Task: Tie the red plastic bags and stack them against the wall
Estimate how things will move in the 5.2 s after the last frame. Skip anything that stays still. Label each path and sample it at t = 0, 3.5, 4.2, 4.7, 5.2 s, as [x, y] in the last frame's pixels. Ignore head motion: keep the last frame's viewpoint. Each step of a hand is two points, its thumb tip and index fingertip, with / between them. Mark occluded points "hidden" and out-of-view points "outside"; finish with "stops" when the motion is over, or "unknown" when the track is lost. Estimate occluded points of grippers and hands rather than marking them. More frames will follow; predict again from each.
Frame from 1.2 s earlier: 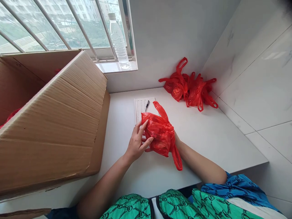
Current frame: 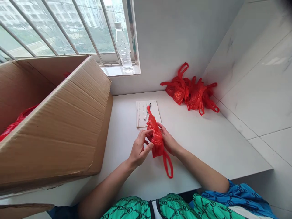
red plastic bag: [176, 91] [176, 91] [176, 100] [180, 112] [156, 134]
right hand: [157, 130]/[155, 124] [176, 93]/[180, 84] [182, 104]/[186, 99] [184, 104]/[183, 102] [167, 120]/[166, 118]

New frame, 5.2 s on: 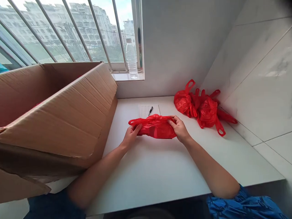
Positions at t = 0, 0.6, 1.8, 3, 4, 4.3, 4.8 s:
red plastic bag: [156, 127] [153, 131] [152, 132] [151, 131] [152, 136] [158, 135] [156, 133]
left hand: [143, 124]/[145, 125] [141, 127]/[141, 124] [140, 129]/[146, 126] [137, 129]/[142, 126] [150, 140]/[154, 140] [142, 132]/[144, 134] [145, 134]/[144, 136]
right hand: [168, 119]/[167, 118] [166, 124]/[165, 120] [152, 146]/[150, 130] [158, 132]/[156, 130] [156, 132]/[154, 134] [163, 125]/[159, 125] [162, 125]/[160, 123]

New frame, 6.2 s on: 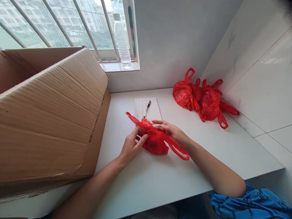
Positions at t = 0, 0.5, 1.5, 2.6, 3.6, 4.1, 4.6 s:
red plastic bag: [154, 139] [153, 140] [154, 135] [147, 141] [151, 148] hidden hidden
left hand: [145, 134]/[146, 133] [143, 134]/[143, 135] [142, 138]/[145, 126] [148, 140]/[148, 126] [144, 147]/[148, 143] unknown
right hand: [161, 126]/[153, 123] [158, 134]/[154, 126] [165, 128]/[160, 123] [145, 154]/[145, 130] [164, 123]/[161, 126] [162, 128]/[160, 129] [162, 130]/[161, 129]

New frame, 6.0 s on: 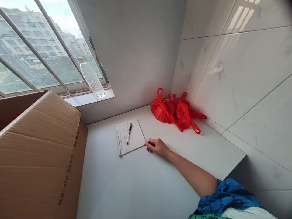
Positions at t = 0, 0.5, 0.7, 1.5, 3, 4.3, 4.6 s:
red plastic bag with snack packets: [160, 109] [160, 109] [157, 109] [135, 156] [142, 166] [122, 174] [131, 178]
right hand: [146, 144]/[145, 148] [158, 120]/[157, 116] [158, 117]/[158, 113] [144, 142]/[143, 145] [150, 151]/[146, 146] [154, 145]/[155, 146] [140, 169]/[139, 162]

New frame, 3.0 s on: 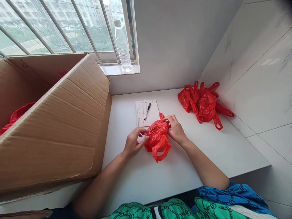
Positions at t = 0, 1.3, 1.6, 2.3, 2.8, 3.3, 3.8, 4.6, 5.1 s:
red plastic bag with snack packets: [157, 136] [141, 136] [148, 142] [150, 137] [150, 141] [149, 139] [150, 140] [151, 140] [148, 137]
left hand: [148, 137]/[148, 133] [138, 130]/[135, 134] [149, 140]/[149, 137] [143, 134]/[143, 136] [151, 138]/[150, 139] [148, 136]/[145, 138] [147, 136]/[150, 135] [149, 137]/[152, 136] [133, 129]/[136, 128]
right hand: [165, 127]/[161, 122] [171, 122]/[171, 123] [155, 138]/[154, 133] [164, 128]/[163, 131] [156, 135]/[157, 133] [160, 130]/[160, 132] [155, 135]/[155, 131] [157, 136]/[156, 131] [172, 120]/[173, 121]

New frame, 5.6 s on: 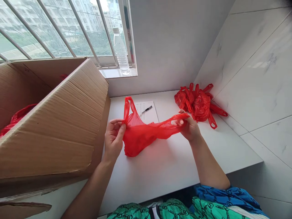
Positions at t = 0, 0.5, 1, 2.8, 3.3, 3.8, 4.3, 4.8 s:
red plastic bag with snack packets: [141, 135] [154, 137] [151, 143] [150, 135] [151, 134] [155, 135] stops
left hand: [126, 126]/[125, 122] [146, 148]/[148, 140] [137, 148]/[132, 155] [140, 133]/[144, 130] [141, 130]/[143, 127] [139, 130]/[142, 139] [144, 135]/[143, 141] [143, 134]/[141, 134]
right hand: [181, 115]/[179, 117] [175, 127]/[173, 113] [174, 133]/[170, 122] unknown

